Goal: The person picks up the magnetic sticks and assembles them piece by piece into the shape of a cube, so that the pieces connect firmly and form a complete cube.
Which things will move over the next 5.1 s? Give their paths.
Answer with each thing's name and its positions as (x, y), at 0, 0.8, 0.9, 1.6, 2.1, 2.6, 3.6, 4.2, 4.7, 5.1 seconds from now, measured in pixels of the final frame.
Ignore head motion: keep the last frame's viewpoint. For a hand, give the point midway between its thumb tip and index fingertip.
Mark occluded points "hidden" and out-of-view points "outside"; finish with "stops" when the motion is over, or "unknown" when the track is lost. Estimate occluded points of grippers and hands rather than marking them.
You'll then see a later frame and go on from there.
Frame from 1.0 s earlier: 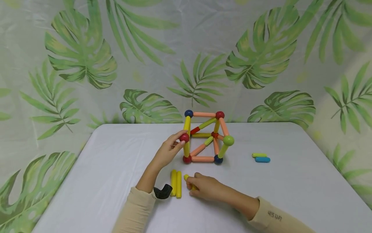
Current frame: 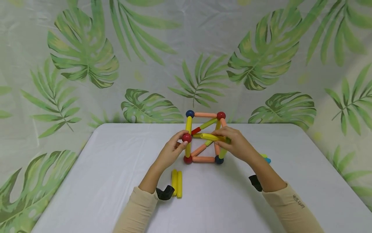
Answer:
long yellow magnetic stick: (174, 183) (174, 183) (174, 183) (174, 183) (170, 185) (168, 182) (168, 169) (168, 170) (170, 166) (179, 161)
short blue magnetic stick: (267, 161) (267, 161) (267, 161) (267, 161) (263, 162) (254, 161) (212, 158) stops
left hand: (191, 137) (193, 137) (193, 137) (177, 163) (178, 176) (174, 177) (174, 164) (174, 165) (177, 163) (183, 157)
right hand: (215, 139) (210, 140) (210, 140) (252, 149) (263, 163) (256, 163) (213, 159) (228, 160) (217, 158) (218, 158)

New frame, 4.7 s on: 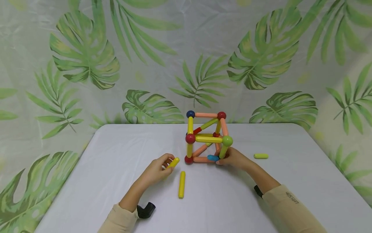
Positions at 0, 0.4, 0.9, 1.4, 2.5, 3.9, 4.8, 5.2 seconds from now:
long yellow magnetic stick: (171, 166) (180, 161) (198, 154) (196, 152) (200, 155) (200, 150) stops
left hand: (178, 163) (184, 157) (198, 154) (201, 150) (206, 154) (200, 147) (200, 141) (200, 142)

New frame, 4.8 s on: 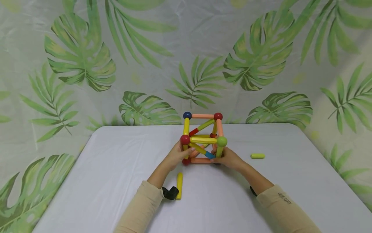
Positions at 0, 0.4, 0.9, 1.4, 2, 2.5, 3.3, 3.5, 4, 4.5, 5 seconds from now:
magnetic stick-and-ball cube frame: (203, 138) (203, 139) (207, 145) (210, 149) stops
long yellow magnetic stick: (203, 140) (204, 141) (207, 148) (212, 153) stops
long yellow magnetic stick: (198, 148) (198, 149) (202, 155) (205, 161) stops
long yellow magnetic stick: (180, 186) (180, 186) (180, 186) (180, 186) (180, 186) (176, 183) (173, 177) (172, 175) (176, 138) (202, 128) (205, 129)
short blue magnetic stick: (210, 155) (210, 156) (214, 164) (218, 169) stops
short lime green magnetic stick: (257, 156) (257, 156) (257, 156) (257, 156) (258, 156) (257, 159) (226, 141) (225, 142) stops
left hand: (196, 142) (196, 143) (200, 150) (198, 156) (186, 179) (179, 180) (176, 176) (175, 174) (180, 135) (202, 125) (205, 125)
right hand: (213, 157) (214, 157) (217, 163) (227, 161) (256, 156) (257, 158) (229, 144) (227, 145) stops

